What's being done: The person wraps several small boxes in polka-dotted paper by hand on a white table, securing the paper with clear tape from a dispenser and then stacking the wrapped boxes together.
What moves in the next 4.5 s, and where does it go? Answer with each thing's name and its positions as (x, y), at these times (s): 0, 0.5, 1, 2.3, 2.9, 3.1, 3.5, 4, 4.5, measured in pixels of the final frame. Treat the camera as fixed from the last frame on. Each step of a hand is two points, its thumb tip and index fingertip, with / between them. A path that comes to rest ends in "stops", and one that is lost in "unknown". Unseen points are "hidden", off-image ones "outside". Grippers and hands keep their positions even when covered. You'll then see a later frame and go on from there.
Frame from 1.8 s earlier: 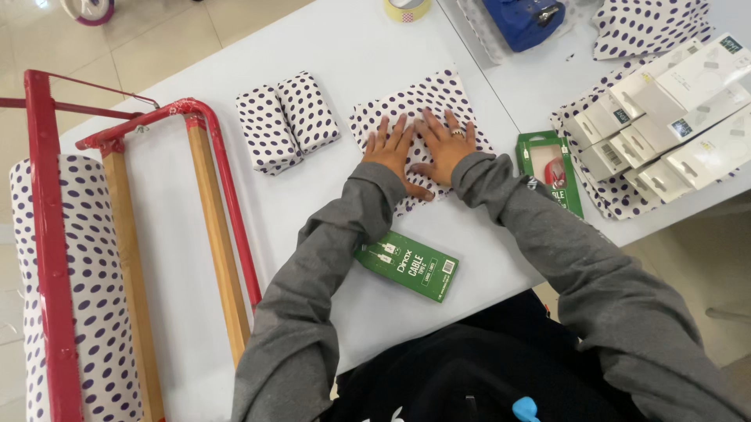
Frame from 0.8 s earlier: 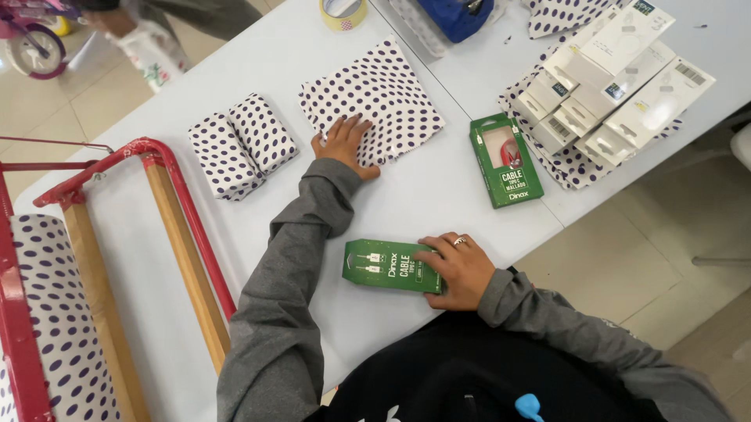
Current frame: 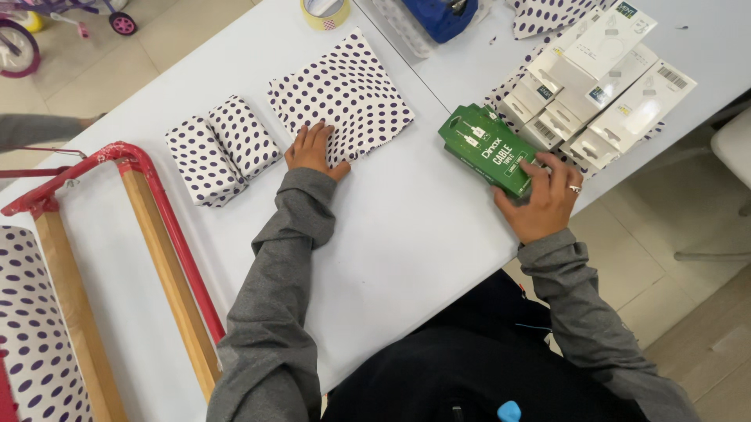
green Dinax cable box: (493, 151) (497, 134) stops
polka-dotted paper wrapper: (203, 159) (203, 159) (192, 158) (302, 188) (302, 182) (294, 187) (291, 209) (286, 204) (298, 208)
left hand: (345, 164)/(332, 129) (321, 174)/(294, 137) (224, 174)/(193, 164) (282, 189)/(258, 176) (291, 182)/(271, 177) (280, 182)/(261, 180) (255, 189)/(249, 190) (247, 191)/(212, 177) (262, 193)/(266, 191)
right hand: (497, 185)/(524, 166) (485, 187)/(517, 176) (404, 227)/(406, 223) (315, 210)/(323, 182) (316, 210)/(323, 181) (311, 218)/(317, 188) (317, 230)/(319, 204) (316, 222)/(317, 197) (322, 225)/(323, 203)

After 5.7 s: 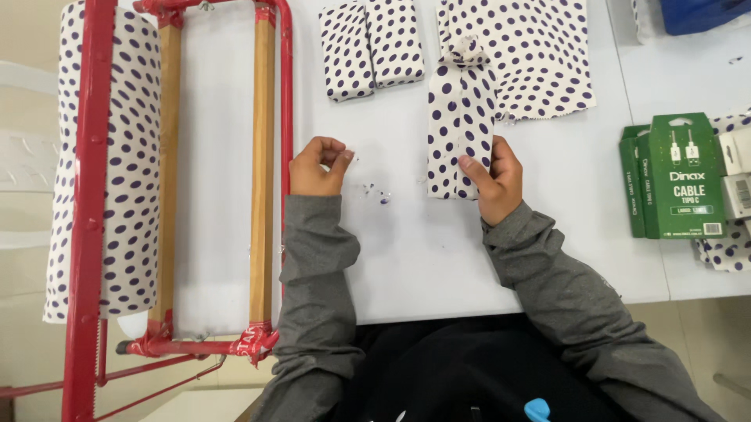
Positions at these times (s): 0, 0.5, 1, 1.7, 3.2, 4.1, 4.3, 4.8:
polka-dotted paper wrapper: (460, 123) (448, 129) (480, 109) (482, 129) (507, 124) (466, 131) stops
left hand: (349, 156)/(343, 152) (332, 150)/(327, 142) (435, 169)/(418, 140) (459, 175)/(452, 139) (445, 182)/(447, 163) (421, 202)/(415, 179) (413, 189)/(415, 178) (409, 182)/(401, 188)
right hand: (466, 155)/(470, 142) (453, 162)/(459, 142) (460, 168)/(483, 120) (490, 150)/(467, 135) (474, 165)/(489, 137) (444, 168)/(465, 140) stops

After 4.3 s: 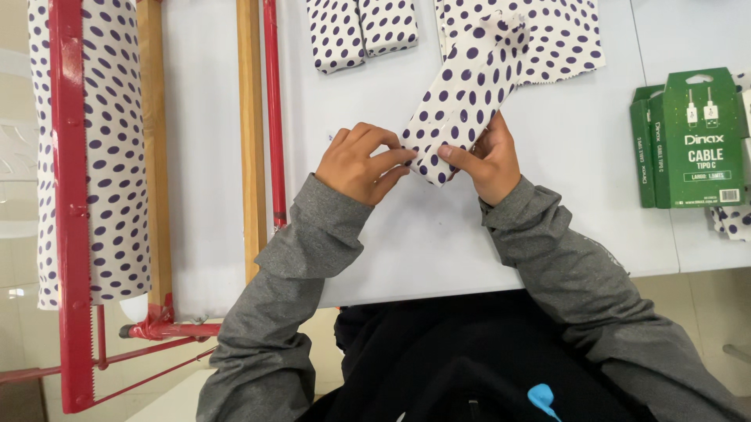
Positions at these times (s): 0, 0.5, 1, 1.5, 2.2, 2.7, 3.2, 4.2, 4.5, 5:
polka-dotted paper wrapper: (464, 101) (463, 103) (468, 106) (467, 105) (462, 111) (465, 117) (485, 104) (496, 90) (488, 119) (474, 139)
left hand: (408, 167)/(409, 155) (403, 159)/(395, 166) (415, 162)/(421, 147) (423, 164)/(416, 167) (429, 171)/(432, 170) (425, 180)/(423, 182) (418, 187)/(411, 184) (395, 160)/(398, 148) (429, 154)/(423, 126) (427, 149)/(426, 149)
right hand: (440, 144)/(462, 113) (441, 142)/(461, 117) (446, 138)/(461, 121) (436, 149)/(462, 114) (439, 142)/(460, 122) (450, 132)/(462, 119) (465, 124)/(478, 113) (457, 149)/(487, 88) (445, 150)/(458, 121) (432, 157)/(427, 143)

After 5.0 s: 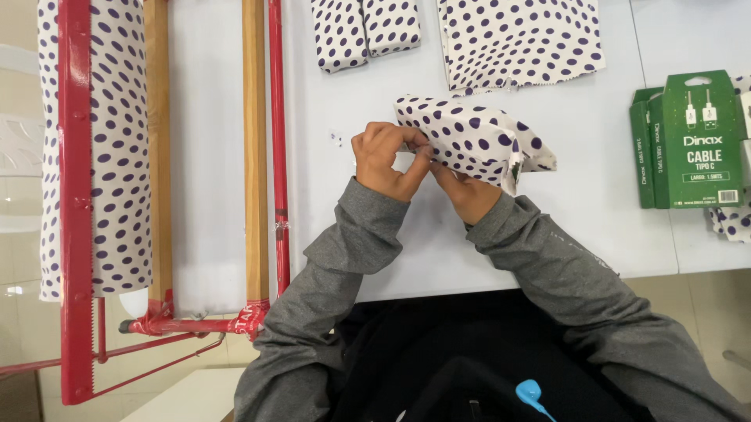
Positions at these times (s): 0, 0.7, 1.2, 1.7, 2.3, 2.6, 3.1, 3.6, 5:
green Dinax cable box: hidden hidden hidden hidden hidden hidden (475, 135) (481, 137) (461, 152)
polka-dotted paper wrapper: (473, 138) (468, 147) (469, 139) (488, 114) (474, 132) (483, 125) (469, 113) (480, 117) (457, 132)
left hand: (427, 147)/(426, 148) (428, 142)/(427, 150) (413, 142)/(414, 163) (419, 156)/(422, 136) (434, 144)/(418, 141) (441, 152)/(440, 156) (454, 166)/(432, 154) (350, 184)/(344, 178) (299, 153)/(306, 128)
right hand: (431, 155)/(427, 142) (445, 146)/(461, 127) (440, 148)/(438, 146) (449, 148)/(453, 122) (435, 151)/(435, 163) (438, 149)/(437, 151) (449, 172)/(458, 115) (474, 158)/(474, 131) (456, 172)/(458, 134)

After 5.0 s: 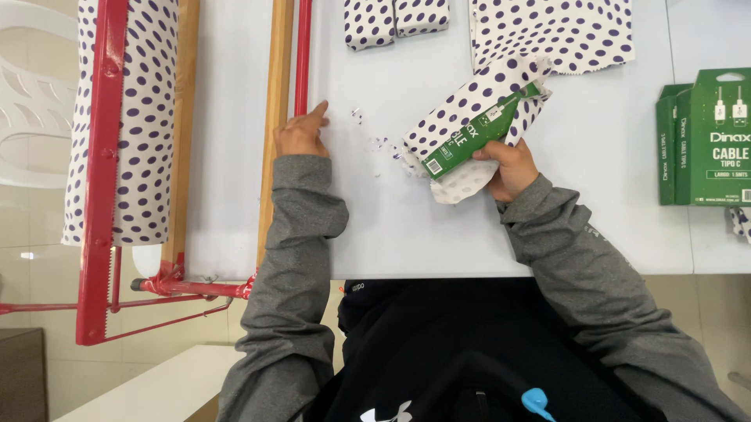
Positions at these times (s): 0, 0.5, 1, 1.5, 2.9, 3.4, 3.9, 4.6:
green Dinax cable box: (479, 132) (474, 127) (491, 143) (491, 143) (491, 143) (491, 143) (494, 145) (577, 183)
polka-dotted paper wrapper: (475, 115) (472, 111) (478, 144) (479, 143) (486, 145) (486, 145) (481, 159) (466, 201)
left hand: (317, 129)/(326, 104) (339, 130)/(346, 105) (418, 152)/(427, 99) (440, 199)/(444, 146) (499, 222)/(486, 211) (492, 287)/(490, 226) (486, 258)/(494, 236) (348, 246)/(331, 244)
right hand: (471, 154)/(476, 117) (468, 160)/(471, 120) (519, 139)/(551, 89) (517, 200)/(519, 125) (552, 178)/(566, 163) (549, 181)/(548, 164) (484, 200)/(528, 140) (548, 202)/(567, 167)

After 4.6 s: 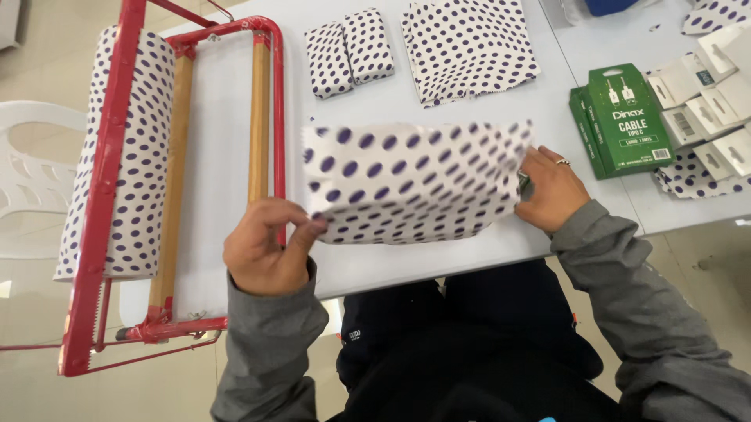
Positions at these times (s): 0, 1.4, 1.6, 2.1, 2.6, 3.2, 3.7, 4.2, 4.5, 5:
green Dinax cable box: (522, 182) (473, 167) (473, 167) (473, 167) (473, 167) (598, 112) (642, 63) (549, 63) stops
polka-dotted paper wrapper: (417, 182) (471, 36) (462, 50) (459, 34) (464, 41) stops
small scraps of tape and paper: (356, 172) (356, 172) (356, 172) (356, 172) (356, 172) (356, 172) (356, 172) (333, 150) hidden hidden
left hand: (320, 220)/(306, 222) (422, 70)/(411, 16) (426, 80)/(406, 19) (464, 86)/(464, 62) (439, 64)/(430, 48) (365, 73)/(353, 42) (343, 78)/(328, 55) (308, 141)/(284, 108) (290, 148)/(262, 114) (351, 130)/(342, 113)
right hand: (501, 199)/(509, 168) (517, 18)/outside (506, 37)/outside (463, 43)/(463, 12) (478, 20)/(516, 1) (570, 153)/(600, 117) (597, 129)/(595, 122) (324, 204)/(346, 142) (315, 154)/(309, 126) (368, 115)/(358, 90)

